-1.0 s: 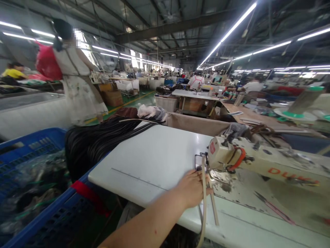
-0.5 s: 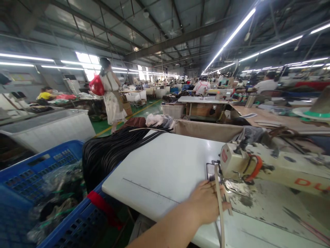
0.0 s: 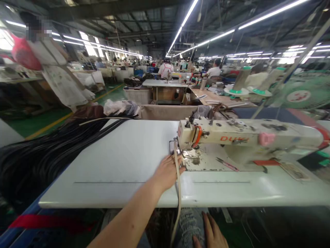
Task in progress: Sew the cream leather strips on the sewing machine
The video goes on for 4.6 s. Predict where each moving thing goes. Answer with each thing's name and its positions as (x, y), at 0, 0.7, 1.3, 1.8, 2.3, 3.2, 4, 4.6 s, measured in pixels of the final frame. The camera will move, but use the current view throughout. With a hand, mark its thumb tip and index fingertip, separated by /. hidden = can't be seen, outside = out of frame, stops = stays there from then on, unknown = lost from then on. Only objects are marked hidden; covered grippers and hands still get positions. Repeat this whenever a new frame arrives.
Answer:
cream leather strip: (179, 185) (179, 187) (175, 187) (164, 193) (166, 197) (191, 205) (194, 203) (192, 196)
left hand: (184, 168)/(184, 159) (184, 168)/(184, 159) (173, 149)/(173, 147) (165, 147)/(166, 148) (182, 180)/(178, 180) (195, 240)/(198, 245) (190, 214)/(194, 219) (174, 146)/(175, 142)
right hand: (199, 232)/(203, 212) (200, 234)/(203, 214) (259, 187)/(250, 191) (199, 178)/(196, 175) (180, 172)/(176, 163) (184, 169)/(180, 160) (186, 178)/(182, 170) (184, 180)/(181, 169)

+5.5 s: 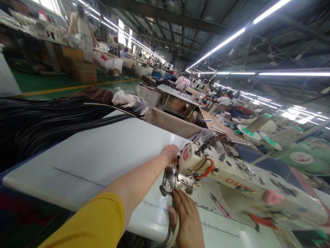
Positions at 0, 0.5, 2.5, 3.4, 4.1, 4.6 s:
cream leather strip: (177, 220) (175, 223) (160, 150) (156, 147) (155, 149) (153, 161)
left hand: (177, 157)/(178, 151) (161, 150)/(161, 146) (139, 143)/(139, 129) (142, 164)/(143, 153) (143, 177)/(146, 157) (145, 207)/(155, 190)
right hand: (171, 208)/(173, 192) (171, 207)/(173, 192) (169, 207)/(174, 191) (171, 206)/(173, 192) (179, 207)/(173, 192) (166, 209)/(163, 200)

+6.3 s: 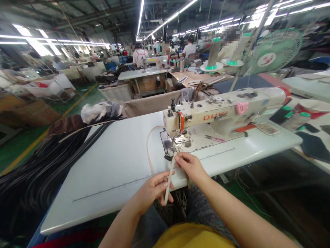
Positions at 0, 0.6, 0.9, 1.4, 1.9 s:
left hand: (170, 182)/(174, 172) (169, 182)/(172, 171) (169, 181)/(171, 170) (164, 176)/(166, 166) (165, 176)/(163, 171)
right hand: (176, 156)/(175, 161) (187, 138)/(188, 137) (185, 138)/(189, 139) (185, 138)/(189, 139) (177, 160)/(174, 160)

